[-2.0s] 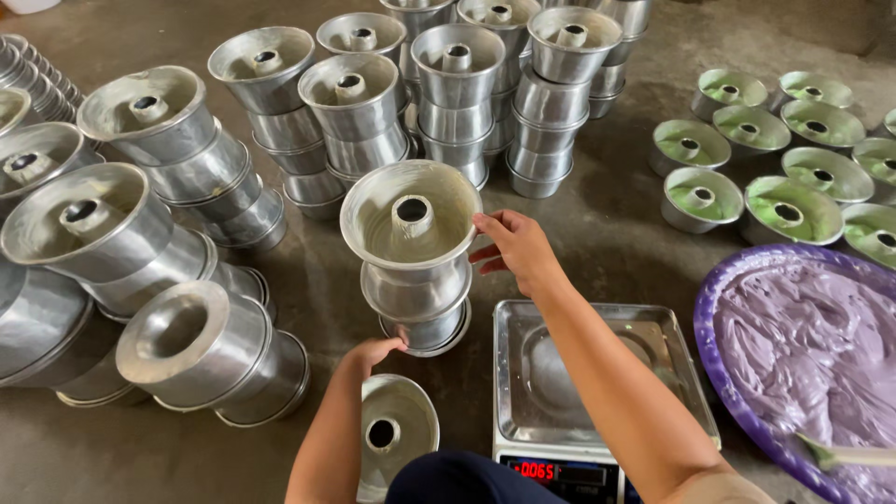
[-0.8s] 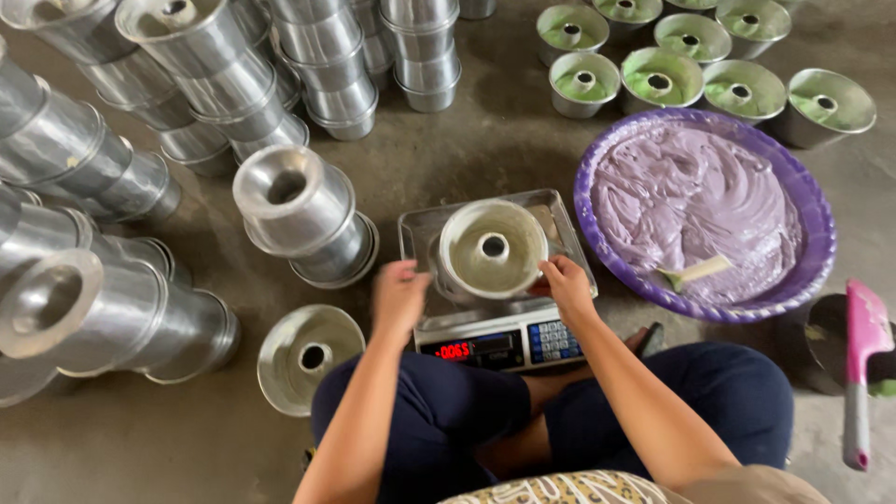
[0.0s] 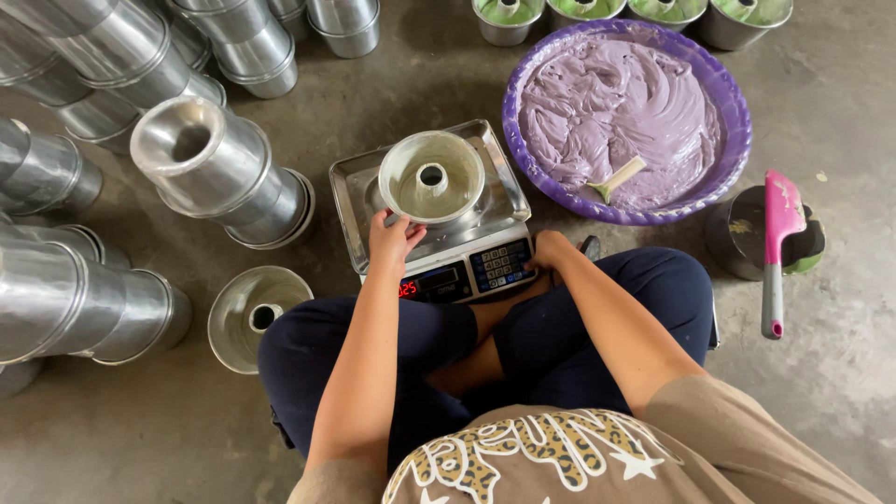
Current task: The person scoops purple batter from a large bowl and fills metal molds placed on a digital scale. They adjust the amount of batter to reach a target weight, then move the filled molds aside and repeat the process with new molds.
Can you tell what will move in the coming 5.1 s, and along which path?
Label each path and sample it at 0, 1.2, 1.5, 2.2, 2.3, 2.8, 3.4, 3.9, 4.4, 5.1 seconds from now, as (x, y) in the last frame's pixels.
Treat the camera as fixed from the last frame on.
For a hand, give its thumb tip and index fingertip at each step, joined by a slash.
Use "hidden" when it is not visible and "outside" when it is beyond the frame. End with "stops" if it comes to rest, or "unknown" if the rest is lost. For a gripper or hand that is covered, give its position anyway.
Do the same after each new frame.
small metal ring mold: (431, 179) (438, 175) (451, 178) (463, 169) (464, 172) (454, 168) (446, 191) (447, 189) (447, 189) (454, 187)
white and green plastic spoon: (615, 181) (678, 142) (678, 185) (703, 155) (697, 168) (637, 198) (616, 162) (645, 167) (645, 167) (629, 163)
left hand: (408, 211)/(396, 202) (413, 202)/(411, 205) (418, 207)/(422, 207) (422, 192)/(428, 193) (422, 192)/(425, 196) (415, 191)/(420, 193) (409, 214)/(409, 216) (345, 215)/(343, 208) (367, 223)/(366, 214) (430, 206)/(426, 210)
right hand: (515, 275)/(528, 254) (711, 155)/(691, 152) (715, 215)/(696, 197) (720, 168)/(712, 176) (728, 166)/(713, 172) (638, 195)/(636, 193) (633, 167)/(635, 166) (540, 277)/(545, 255) (529, 274)/(540, 243) (655, 174)/(661, 170)

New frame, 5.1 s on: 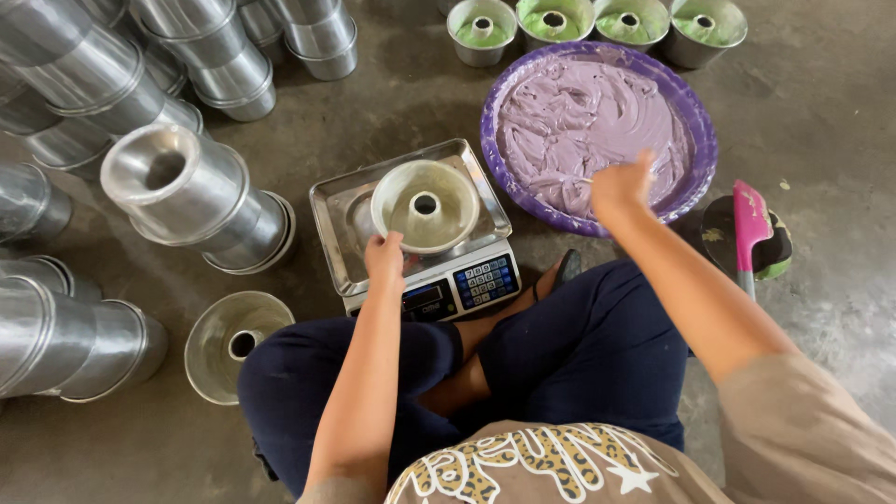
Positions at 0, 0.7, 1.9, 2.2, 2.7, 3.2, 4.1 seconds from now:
small metal ring mold: (424, 207) (547, 175) (455, 162) (446, 168) (537, 178) (537, 180) (498, 175)
white and green plastic spoon: (588, 181) (640, 212) (569, 197) (550, 141) (562, 99) (532, 146) (622, 204)
left hand: (402, 226)/(398, 230) (517, 209)/(519, 213) (437, 190)/(419, 191) (428, 189)/(402, 196) (491, 181)/(492, 193) (485, 181)/(488, 193) (460, 202)/(467, 204)
right hand: (612, 191)/(617, 187) (670, 225)/(653, 214) (580, 203)/(579, 203) (547, 149)/(542, 147) (637, 83)/(608, 86) (593, 133)/(562, 134) (639, 208)/(637, 205)

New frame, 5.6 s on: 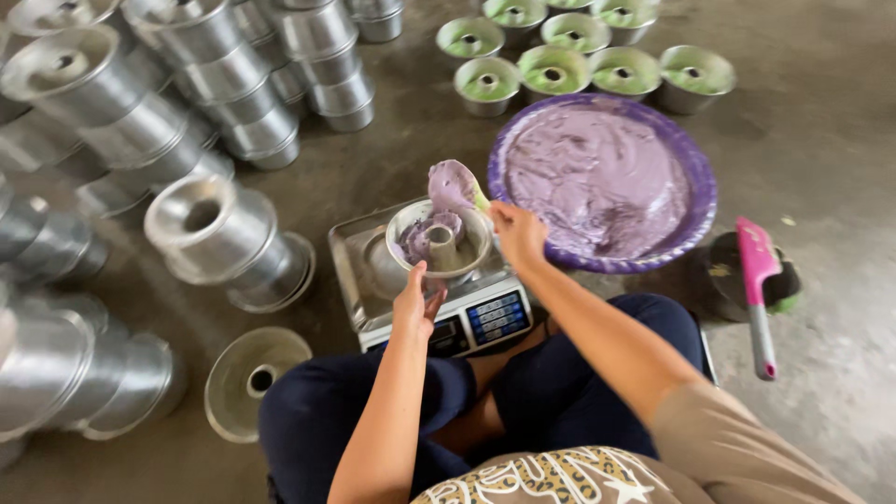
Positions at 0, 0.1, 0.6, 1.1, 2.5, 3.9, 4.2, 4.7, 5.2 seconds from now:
small metal ring mold: (440, 239) (429, 243) (428, 244) (428, 244) (427, 250) (417, 249) (418, 253) (410, 253) (408, 253)
white and green plastic spoon: (472, 196) (455, 201) (561, 205) (573, 244) (437, 238) (413, 194) (382, 247) (384, 236) (387, 237)
left hand: (422, 260)/(431, 275) (415, 264)/(424, 271) (374, 290)/(373, 284) (379, 281)/(379, 276) (391, 280)/(391, 271) (422, 287)/(421, 281) (375, 250)/(378, 240) (370, 248)/(368, 236) (375, 255)/(374, 247)
right hand: (490, 207)/(492, 201) (467, 213)/(468, 209) (570, 239)/(568, 226) (592, 253)/(589, 248) (456, 235)/(451, 230) (416, 180)/(422, 162) (379, 228)/(376, 218) (394, 221)/(393, 210) (401, 211)/(406, 207)

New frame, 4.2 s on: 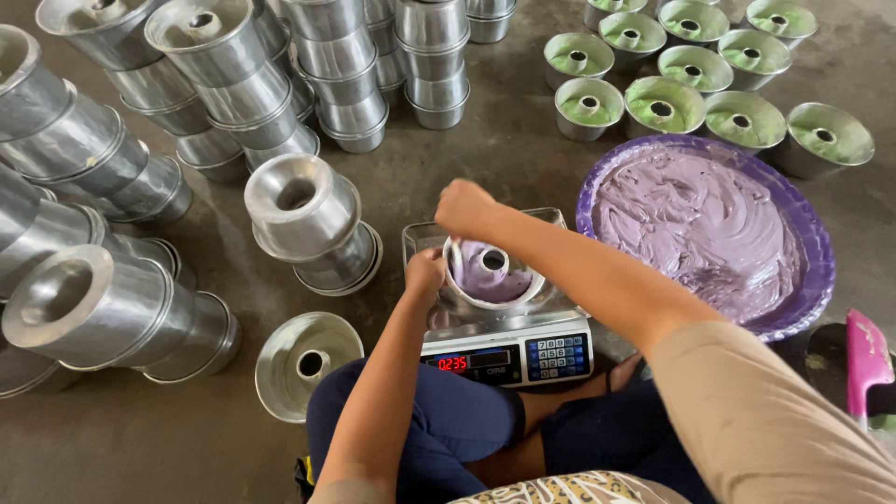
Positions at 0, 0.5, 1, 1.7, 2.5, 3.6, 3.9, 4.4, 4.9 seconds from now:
small metal ring mold: (493, 267) (485, 266) (483, 266) (492, 263) (492, 263) (492, 263) (488, 263) (518, 159) (566, 148)
white and green plastic spoon: (456, 253) (461, 242) (463, 244) (549, 255) (664, 298) (668, 296) (677, 285) (666, 230) (635, 190)
left hand: (445, 253)/(450, 243) (441, 250)/(440, 237) (444, 258)/(444, 250) (532, 303)/(526, 298) (609, 339)/(610, 333) (611, 335)/(611, 327) (477, 296)/(455, 310) (493, 182)/(492, 183) (553, 157)/(548, 161)
right hand: (458, 234)/(457, 222) (474, 230)/(476, 218) (485, 221)/(490, 217) (583, 259)/(580, 262) (682, 317)/(678, 304) (683, 331)/(677, 307) (682, 312)/(685, 291) (657, 249)/(652, 239) (626, 214)/(619, 202)

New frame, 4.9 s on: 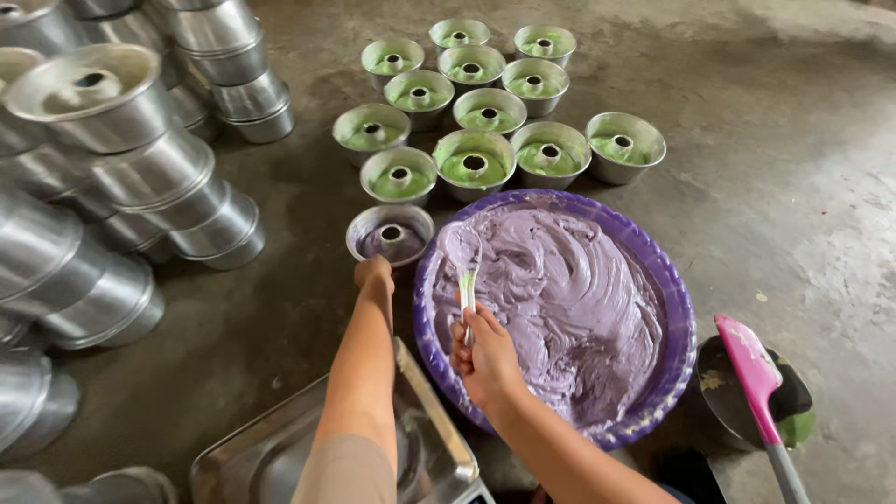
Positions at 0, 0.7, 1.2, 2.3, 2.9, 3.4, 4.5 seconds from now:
small metal ring mold: (391, 237) (402, 193) stops
small metal ring mold: outside outside outside (376, 416) (429, 394) (401, 406) (519, 389)
white and green plastic spoon: (466, 281) (487, 279) (300, 486) (521, 366) (591, 321) (540, 375) (507, 365)
left hand: (382, 248)/(381, 251) (378, 345)/(371, 321) outside (325, 454)/(351, 427) (379, 435)/(391, 422) (375, 447)/(352, 425) (456, 413)/(465, 398)
right hand: (467, 313)/(456, 300) (488, 308)/(477, 299) outside (530, 405)/(518, 394) (619, 331)/(606, 330) (550, 382)/(550, 374) (571, 356)/(538, 351)

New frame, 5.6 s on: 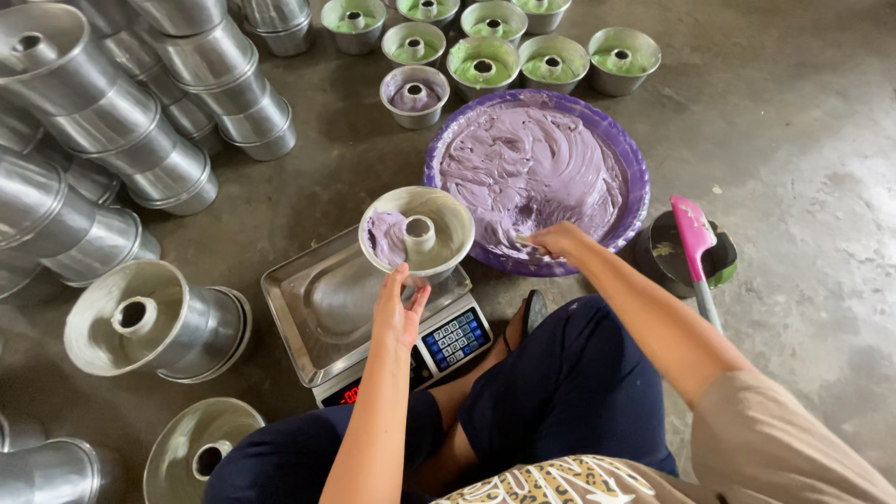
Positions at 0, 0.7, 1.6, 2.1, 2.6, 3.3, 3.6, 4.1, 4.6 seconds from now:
small metal ring mold: (416, 234) (469, 225) (364, 276) (364, 276) (364, 276) (364, 276) (364, 276) (364, 277) (370, 272)
white and green plastic spoon: (524, 239) (474, 158) (418, 173) (424, 224) (517, 218) (522, 247) (531, 243) (356, 285) (343, 265)
left hand: (399, 269)/(402, 267) (438, 253)/(445, 255) (346, 317)/(345, 314) (296, 332)/(299, 326) (307, 332)/(310, 321) (446, 287)/(445, 277) (449, 287)/(449, 278) (350, 296)/(342, 286) (355, 297)/(342, 286)
right hand: (522, 233)/(522, 236) (518, 159)/(498, 147) (433, 206)/(429, 190) (445, 248)/(437, 227) (531, 224)/(530, 225) (543, 250)/(539, 245) (542, 252)/(536, 241) (356, 258)/(358, 259) (353, 263)/(344, 252)

